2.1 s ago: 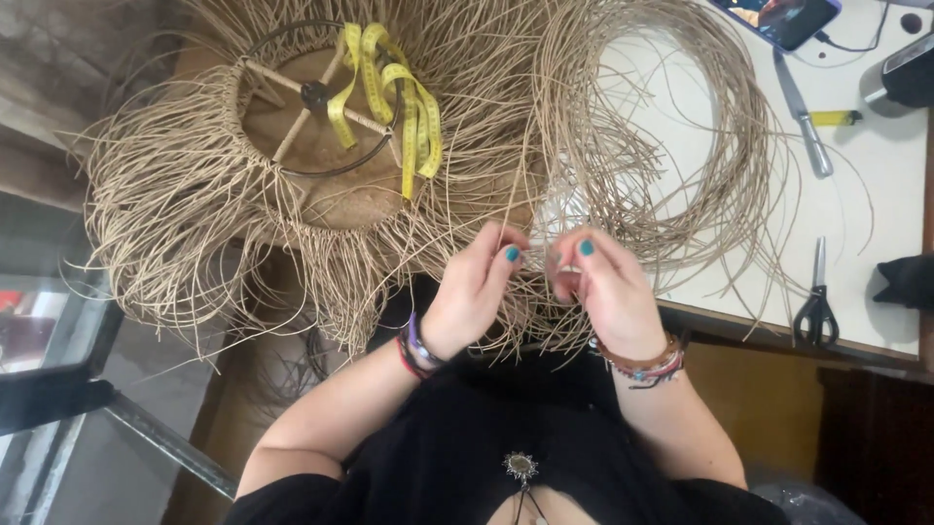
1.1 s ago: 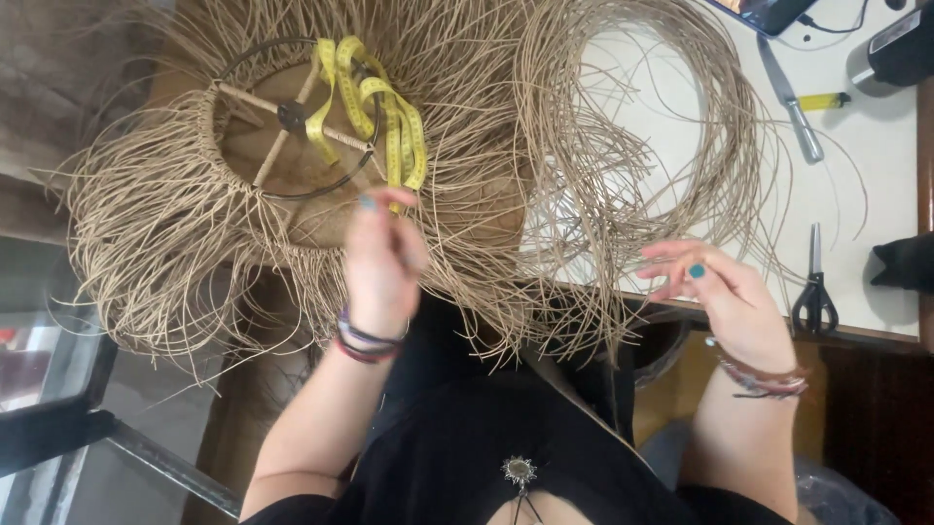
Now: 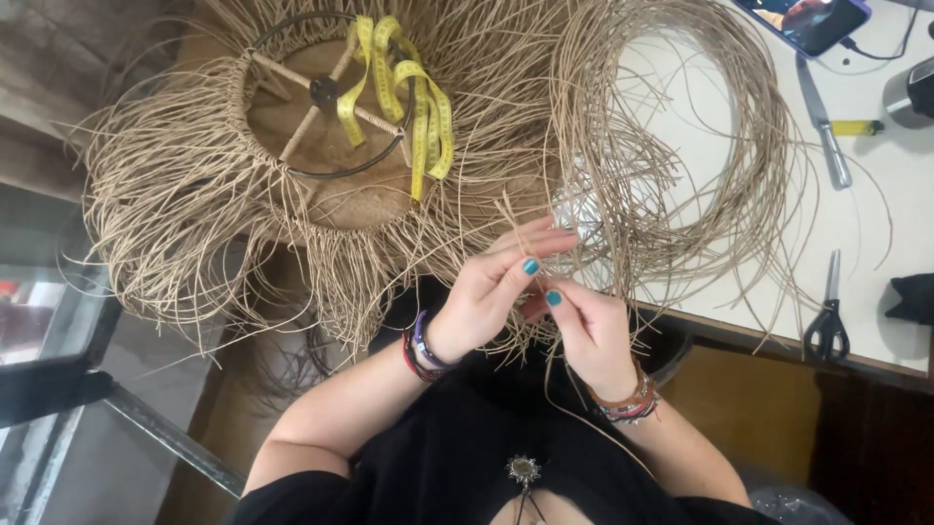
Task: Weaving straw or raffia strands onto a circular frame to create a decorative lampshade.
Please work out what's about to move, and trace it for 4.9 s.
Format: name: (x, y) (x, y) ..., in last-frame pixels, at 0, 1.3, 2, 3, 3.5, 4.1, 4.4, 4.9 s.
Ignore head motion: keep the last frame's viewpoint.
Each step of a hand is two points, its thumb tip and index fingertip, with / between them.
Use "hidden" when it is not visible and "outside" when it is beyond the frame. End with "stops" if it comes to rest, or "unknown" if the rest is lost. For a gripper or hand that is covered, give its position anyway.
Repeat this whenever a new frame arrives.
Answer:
tan straw strand: (552, 372) (525, 306) (433, 292) (385, 302) (365, 233) (376, 212) (385, 190) (387, 217)
left hand: (533, 258)/(573, 242) (523, 321)/(520, 283) (370, 312)/(378, 318) (257, 304)/(344, 285) (342, 177)/(336, 164) (387, 157)/(394, 155) (377, 136)/(377, 145) (356, 190)/(291, 129)
right hand: (554, 289)/(525, 288) (542, 297)/(517, 291) (498, 283)/(497, 284) (453, 218)/(425, 225) (372, 154)/(355, 132) (401, 207)/(405, 200) (407, 183)/(395, 175) (393, 195)/(384, 195)

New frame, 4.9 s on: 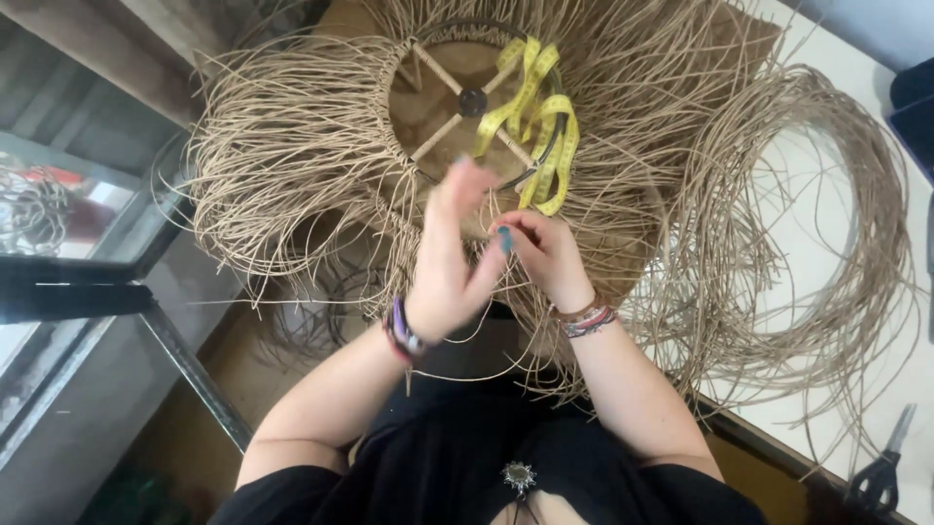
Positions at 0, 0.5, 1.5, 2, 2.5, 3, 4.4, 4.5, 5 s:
tan straw strand: (493, 248) (445, 259) (482, 199) (480, 211) (473, 240) (454, 252) (452, 276) hidden hidden
tan straw strand: hidden hidden hidden hidden hidden hidden (538, 282) (555, 289) (607, 311)
left hand: (499, 232)/(466, 161) (351, 287)/(347, 273) (460, 132)/(466, 140) (453, 163)/(461, 170) (473, 204)/(478, 196) (451, 193)/(467, 196) (443, 249)/(454, 241) (482, 280)/(489, 284) (596, 240)/(610, 240)
right hand: (507, 228)/(497, 225) (504, 221)/(496, 223) (496, 230)/(501, 238) (493, 238)/(492, 241) (471, 255)/(469, 264) (486, 208)/(479, 175) (602, 314)/(600, 285) (638, 327)/(637, 303) (622, 354)/(616, 334)

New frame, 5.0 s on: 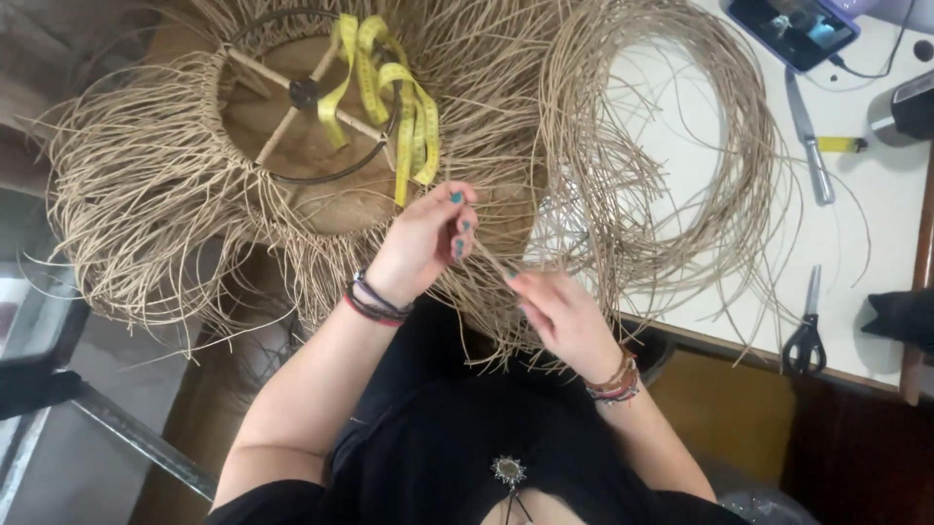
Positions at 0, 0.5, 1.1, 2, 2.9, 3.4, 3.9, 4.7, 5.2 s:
tan straw strand: (493, 262) (528, 295) (553, 356) (516, 385) (509, 282) (464, 269) (467, 309) (456, 289) (376, 284)
left hand: (460, 198)/(473, 194) (410, 231)/(425, 240) (524, 378)/(526, 382) (405, 209)/(445, 218) (479, 243)/(515, 278) (343, 183)/(377, 204) (432, 302)/(380, 225) (402, 304)/(412, 307) (342, 331)/(378, 290)
right hand: (524, 300)/(509, 282) (660, 259)/(651, 269) (605, 266)/(558, 257) (662, 315)/(646, 306) (540, 327)/(520, 331) (571, 330)/(552, 325) (533, 333)/(530, 325) (507, 288)/(482, 282) (431, 251)/(406, 256)

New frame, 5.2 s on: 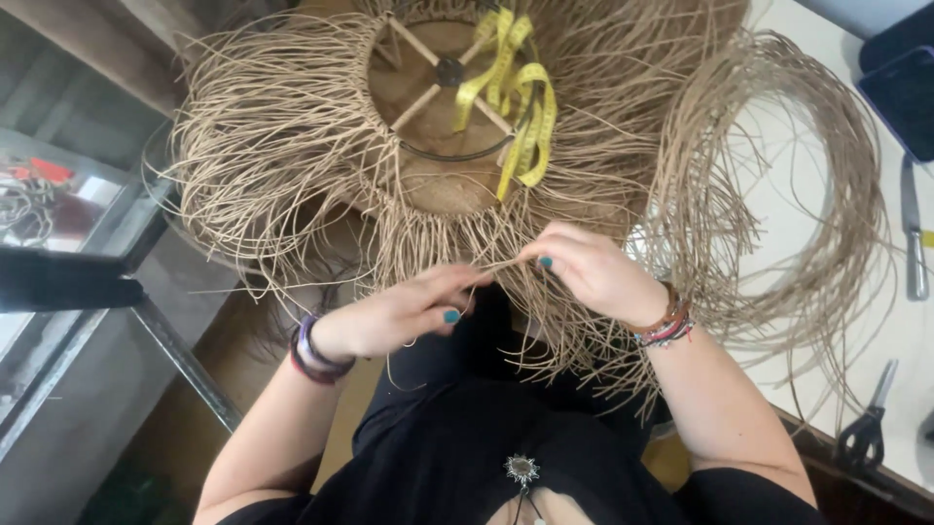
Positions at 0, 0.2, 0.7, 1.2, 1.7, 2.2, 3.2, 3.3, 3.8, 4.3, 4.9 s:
tan straw strand: (489, 271) (440, 255) (408, 206) (439, 269) (478, 196) (487, 209) (455, 211) (459, 207) (464, 164) (454, 168) (431, 229)
left hand: (455, 308)/(490, 278) (416, 227)/(441, 203) (450, 189)/(442, 134) (440, 199)/(453, 208) (495, 150)/(497, 145) (524, 155)/(534, 90) (470, 204)/(472, 167) (474, 198)/(476, 181) (439, 101)/(449, 109) (416, 77)/(432, 91) (414, 186)/(425, 210)
right hand: (547, 253)/(519, 252) (530, 218)/(505, 220) (465, 138)/(448, 135) (492, 176)/(496, 154) (491, 200)/(500, 203) (495, 183)/(501, 197) (475, 195)/(465, 199) (476, 190)/(463, 193) (483, 196)/(481, 195) (477, 208)/(477, 207) (463, 167)/(450, 147)

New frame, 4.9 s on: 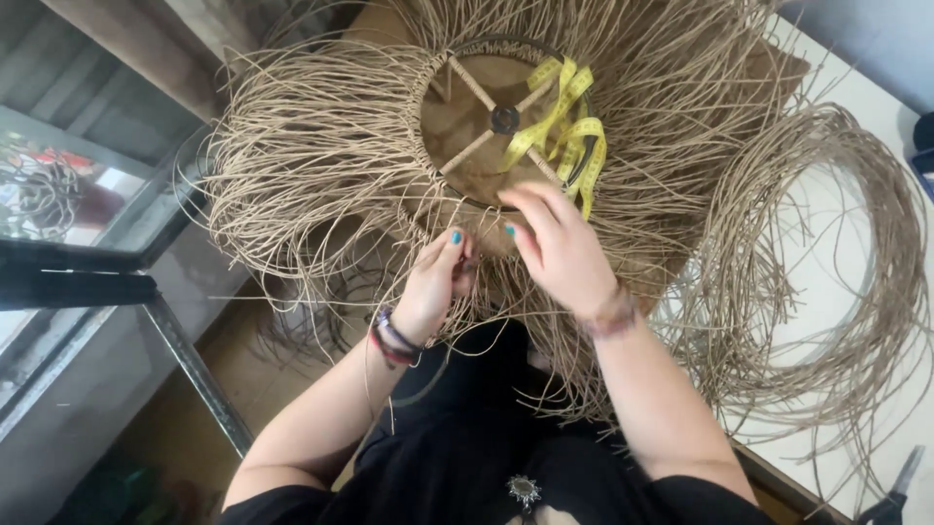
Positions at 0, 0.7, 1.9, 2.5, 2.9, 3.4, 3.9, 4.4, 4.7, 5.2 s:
tan straw strand: (470, 277) (404, 255) (430, 231) (432, 235) (416, 243) (409, 232) (412, 238) (413, 233) stops
left hand: (457, 232)/(465, 258) (374, 315)/(401, 296) (428, 145)/(425, 175) (411, 163)/(417, 176) (423, 220)/(425, 214) (426, 204)/(424, 207) (445, 237)/(427, 197) (416, 251)/(406, 249) (454, 215)/(435, 200) (413, 240)/(416, 228)
right hand: (512, 222)/(500, 200) (466, 207)/(470, 196) (462, 219)/(458, 259) (455, 247)/(449, 277) (463, 229)/(466, 220) (457, 207)/(471, 207) (456, 202)/(459, 196) (458, 202)/(465, 199) (461, 199)/(461, 193) (452, 198)/(454, 180)

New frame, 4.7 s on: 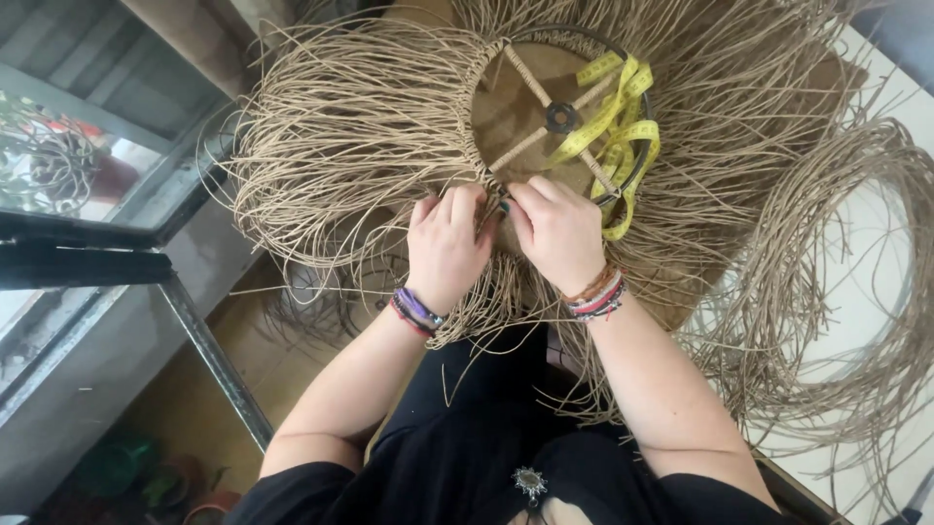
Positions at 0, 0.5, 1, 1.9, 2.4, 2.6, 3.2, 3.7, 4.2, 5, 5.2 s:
silver table knife: hidden hidden hidden outside outside outside outside outside outside (642, 226) (637, 241)
left hand: (499, 216)/(482, 200) (448, 237)/(451, 225) (506, 230)/(493, 207) (610, 333)/(624, 326) (729, 401)/(756, 398) (762, 428)/(787, 429) (843, 464)/(870, 468) (844, 462)/(862, 463) (818, 466)/(825, 465) (526, 206)/(519, 194) (521, 218)/(512, 177)
right hand: (509, 200)/(508, 193) (499, 199)/(502, 180) (530, 218)/(519, 194) (612, 353)/(622, 312) (791, 450)/(824, 428) (839, 478)/(871, 458) outside outside outside (651, 244)/(672, 238) (620, 256)/(639, 247)

